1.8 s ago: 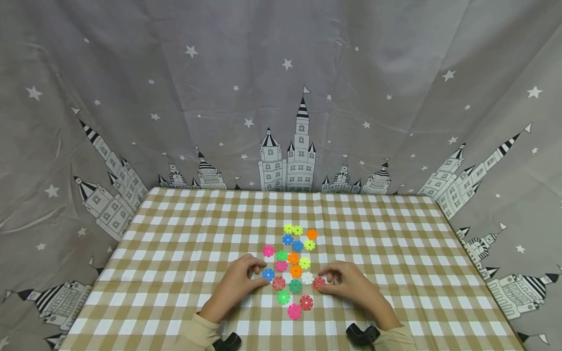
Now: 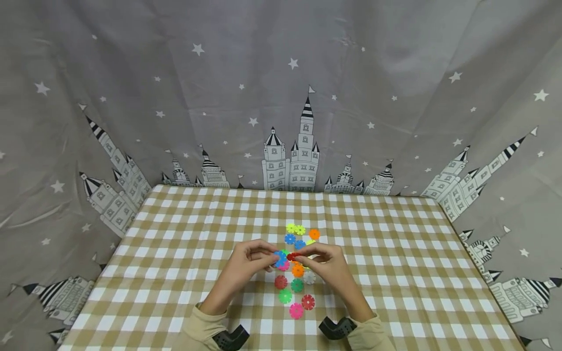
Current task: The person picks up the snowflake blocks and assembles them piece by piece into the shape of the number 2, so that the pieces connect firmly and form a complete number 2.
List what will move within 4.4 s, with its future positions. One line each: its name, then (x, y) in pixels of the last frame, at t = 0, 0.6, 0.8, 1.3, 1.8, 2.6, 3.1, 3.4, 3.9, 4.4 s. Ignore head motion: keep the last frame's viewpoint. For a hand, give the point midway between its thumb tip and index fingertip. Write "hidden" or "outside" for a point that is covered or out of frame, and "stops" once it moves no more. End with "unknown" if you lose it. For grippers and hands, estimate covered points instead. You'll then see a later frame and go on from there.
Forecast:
red snowflake block: (292, 256) (294, 257) (293, 258) (291, 260) (289, 257) (283, 250) stops
white snowflake block: (309, 277) (309, 277) (309, 277) (309, 277) (309, 277) (309, 277) (312, 266) (310, 248) (301, 246) (297, 248)
right hand: (286, 255) (285, 257) (284, 256) (282, 258) (283, 256) (298, 278) (297, 266) (298, 249) (290, 242) (284, 242)

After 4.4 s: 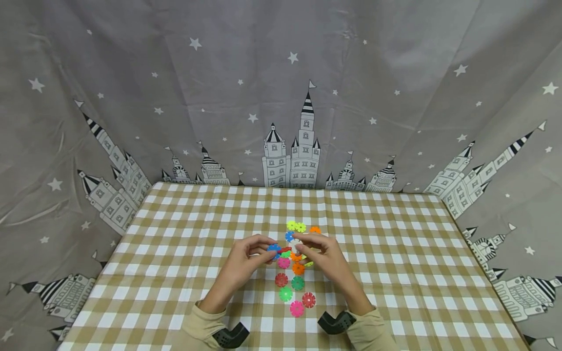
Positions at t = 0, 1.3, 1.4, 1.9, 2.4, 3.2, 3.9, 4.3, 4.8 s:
blue snowflake block: (274, 252) (273, 253) (273, 253) (273, 254) (270, 274) (263, 271) (260, 268) (261, 269) (264, 272)
red snowflake block: (284, 250) (282, 251) (282, 251) (284, 252) (278, 268) (269, 262) (267, 259) (268, 260) (271, 263)
white snowflake block: (296, 247) (294, 249) (294, 249) (294, 249) (286, 260) (277, 253) (274, 250) (275, 251) (279, 253)
red snowflake block: (308, 299) (308, 299) (308, 299) (308, 299) (308, 299) (308, 299) (308, 299) (310, 294) (300, 261)
right hand: (283, 240) (285, 244) (285, 244) (285, 246) (278, 256) (294, 267) (297, 299) (297, 292) (291, 260)

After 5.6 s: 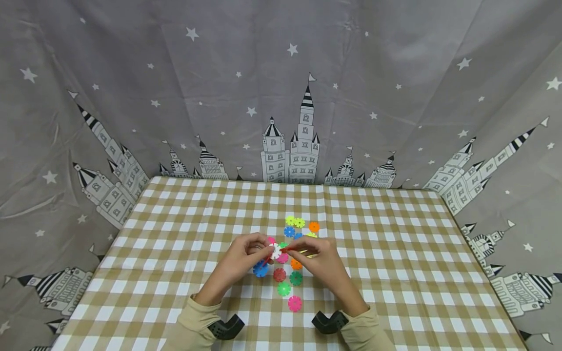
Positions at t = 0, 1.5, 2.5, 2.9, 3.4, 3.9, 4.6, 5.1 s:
blue snowflake block: (299, 236) (299, 236) (299, 236) (299, 239) (303, 241) (297, 242) (291, 247) (289, 247)
right hand: (276, 250) (279, 245) (289, 238) (289, 239) (294, 241) (289, 241) (282, 246) (281, 247)

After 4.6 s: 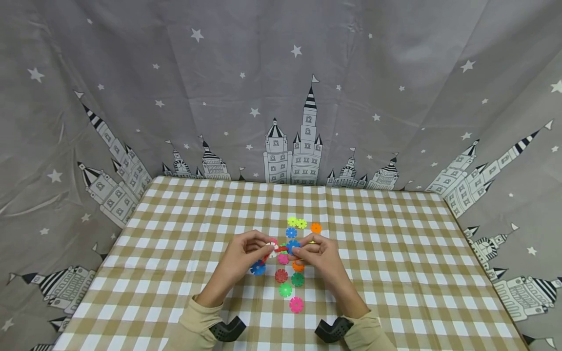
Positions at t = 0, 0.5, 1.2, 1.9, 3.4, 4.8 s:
blue snowflake block: (257, 268) (257, 270) (262, 289) stops
red snowflake block: (263, 260) (264, 262) (265, 279) stops
white snowflake block: (271, 250) (271, 252) (267, 270) (264, 269) stops
red snowflake block: (281, 250) (280, 251) (276, 263) (270, 261) stops
blue snowflake block: (293, 248) (292, 248) (286, 256) (279, 251) stops
yellow snowflake block: (307, 257) (307, 257) (307, 257) (307, 257) (296, 250) (288, 253)

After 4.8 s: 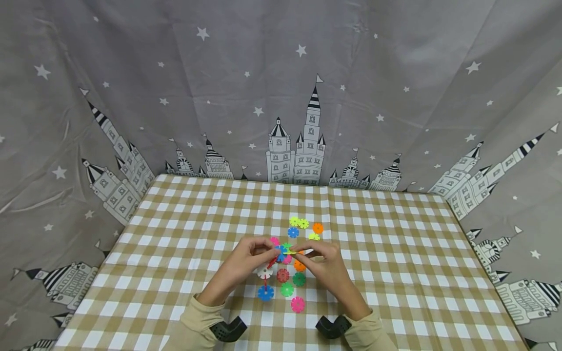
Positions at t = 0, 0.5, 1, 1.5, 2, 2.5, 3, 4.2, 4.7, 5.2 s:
blue snowflake block: (266, 292) (263, 288) (263, 287) (263, 287) (263, 285) (264, 285) (262, 284) (255, 283) stops
red snowflake block: (265, 282) (263, 278) (263, 278) (263, 277) (262, 276) (263, 277) (262, 275) stops
red snowflake block: (283, 275) (283, 275) (283, 275) (282, 274) (283, 265) (299, 245) stops
right hand: (282, 252) (276, 260) (270, 272) (270, 273) (272, 263) (290, 240) (288, 242) stops

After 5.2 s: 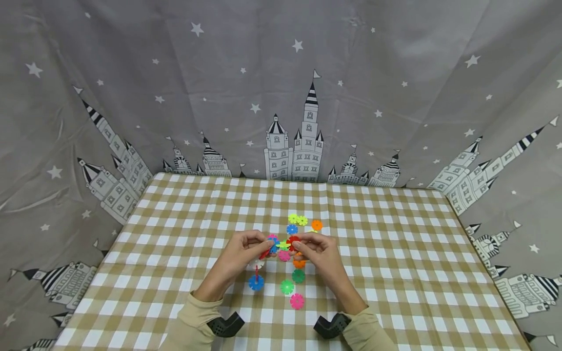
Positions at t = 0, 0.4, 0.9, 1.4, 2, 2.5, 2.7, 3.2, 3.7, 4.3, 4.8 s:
blue snowflake block: (256, 283) (259, 283) (261, 284) (270, 301) (272, 299) (277, 294) (277, 294) (278, 294) (280, 302) (279, 307) (275, 305)
red snowflake block: (257, 272) (259, 273) (260, 274) (265, 293) (266, 292) (269, 288) (269, 289) (270, 290) (272, 296) (271, 299) (268, 299)
white snowflake block: (259, 263) (259, 263) (260, 264) (260, 282) (259, 283) (260, 281) (260, 281) (261, 282) (264, 288) stops
red snowflake block: (265, 254) (266, 254) (265, 255) (263, 272) (260, 273) (259, 271) (259, 271) (260, 272) (264, 277) stops
blue snowflake block: (274, 245) (273, 244) (273, 245) (267, 262) (263, 264) (259, 260) (259, 260) (260, 261) (264, 266) (264, 268) (261, 269)
yellow snowflake block: (283, 246) (282, 245) (282, 245) (276, 258) (270, 255) (265, 250) (265, 250) (266, 251) (271, 256) (271, 258) (269, 260)
red snowflake block: (293, 243) (292, 243) (291, 243) (285, 253) (278, 248) (273, 241) (273, 241) (274, 243) (278, 248) (281, 252) (278, 253)
dark green snowflake block: (298, 276) (298, 276) (298, 276) (298, 276) (298, 276) (298, 276) (297, 275) (295, 266) (297, 249) (291, 252) (289, 253)
right hand: (282, 239) (285, 238) (285, 238) (278, 245) (278, 248) (284, 276) (285, 276) (284, 264) (288, 247) (281, 252) (278, 253)

